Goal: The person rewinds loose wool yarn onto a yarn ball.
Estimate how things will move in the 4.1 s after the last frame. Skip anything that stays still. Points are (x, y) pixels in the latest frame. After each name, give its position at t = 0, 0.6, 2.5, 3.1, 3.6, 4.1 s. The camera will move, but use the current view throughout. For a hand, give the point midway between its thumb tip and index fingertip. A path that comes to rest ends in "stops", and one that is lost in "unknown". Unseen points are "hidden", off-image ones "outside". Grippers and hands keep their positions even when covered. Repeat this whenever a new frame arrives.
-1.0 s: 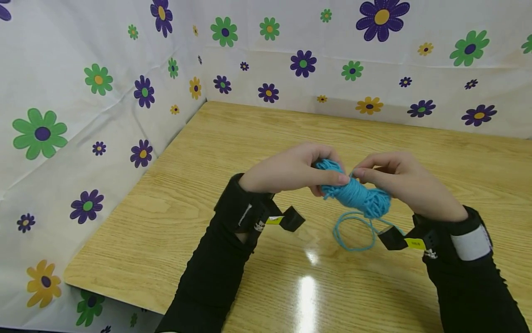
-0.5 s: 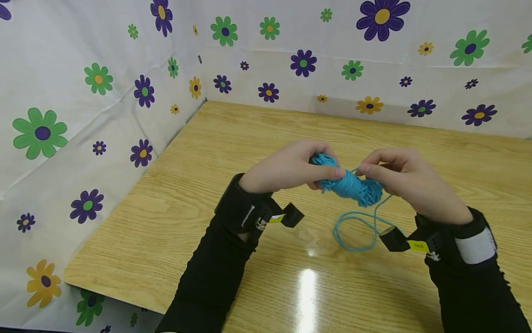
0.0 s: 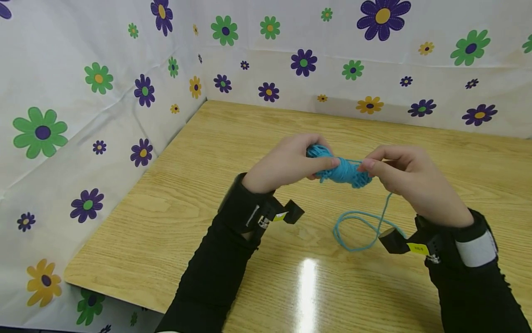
blue yarn ball: (340, 169) (331, 144) (359, 173) (354, 191) (348, 188) (339, 175)
left hand: (322, 162) (311, 141) (331, 161) (331, 176) (329, 175) (320, 167)
right hand: (350, 168) (346, 172) (331, 175) (339, 176) (341, 172) (345, 166)

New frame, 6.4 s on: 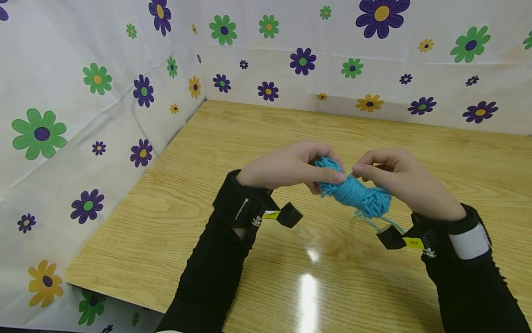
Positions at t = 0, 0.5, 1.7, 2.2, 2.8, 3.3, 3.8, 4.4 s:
blue yarn ball: (352, 191) (343, 179) (333, 144) (339, 141) (349, 150) (354, 173) (349, 189) (339, 184)
left hand: (329, 176) (324, 167) (312, 140) (314, 137) (322, 144) (327, 162) (324, 176) (320, 174)
right hand: (342, 172) (347, 168) (327, 178) (324, 179) (324, 171) (331, 175) (331, 183) (339, 174)

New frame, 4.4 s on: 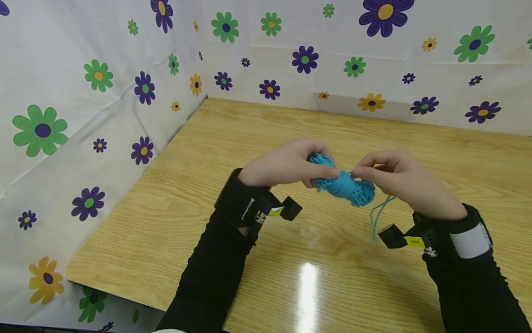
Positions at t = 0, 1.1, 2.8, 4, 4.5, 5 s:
blue yarn ball: (342, 183) (336, 150) (360, 161) (346, 188) (341, 171) (338, 147)
left hand: (322, 173) (316, 145) (331, 154) (326, 176) (320, 163) (317, 143)

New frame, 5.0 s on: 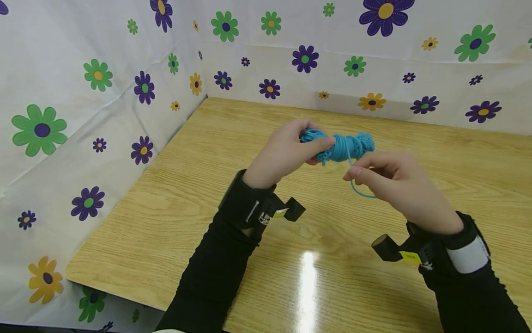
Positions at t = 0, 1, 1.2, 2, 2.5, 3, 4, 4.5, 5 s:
blue yarn ball: (338, 147) (341, 134) (341, 133) (355, 152) (356, 166) (357, 175) (356, 182) (353, 187) (347, 185)
left hand: (317, 142) (315, 131) (315, 132) (325, 146) (328, 157) (329, 164) (329, 169) (328, 174) (326, 173)
right hand: (337, 174) (319, 179) (320, 177) (325, 171) (332, 176) (337, 179) (344, 177) (349, 170) (350, 166)

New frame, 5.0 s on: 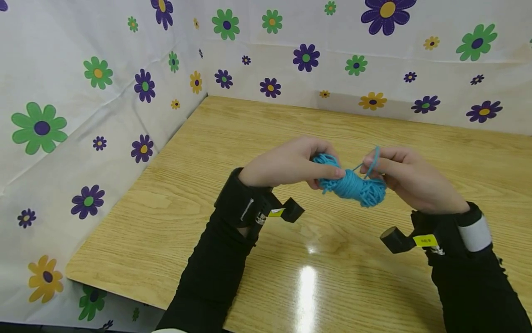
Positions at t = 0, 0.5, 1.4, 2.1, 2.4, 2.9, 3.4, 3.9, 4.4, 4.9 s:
blue yarn ball: (349, 184) (342, 174) (341, 142) (361, 161) (359, 187) (355, 192) (351, 195) (340, 175) (337, 146) (344, 134)
left hand: (327, 173) (322, 165) (318, 138) (330, 152) (332, 171) (327, 176) (329, 180) (321, 168) (317, 144) (318, 134)
right hand: (352, 165) (352, 162) (331, 174) (335, 173) (336, 174) (347, 184) (350, 171) (345, 166) (338, 170) (328, 173)

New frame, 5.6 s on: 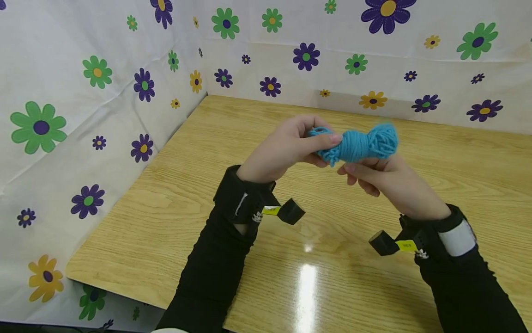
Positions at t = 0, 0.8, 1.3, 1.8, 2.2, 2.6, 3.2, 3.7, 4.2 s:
blue yarn ball: (353, 145) (353, 185) (349, 181) (344, 171) (340, 161) (342, 157) (348, 144) (359, 154) (352, 167)
left hand: (324, 141) (328, 173) (326, 169) (324, 162) (320, 153) (322, 150) (337, 149) (353, 169) (330, 163)
right hand: (332, 169) (343, 173) (344, 169) (343, 163) (345, 158) (343, 156) (346, 146) (347, 153) (341, 164)

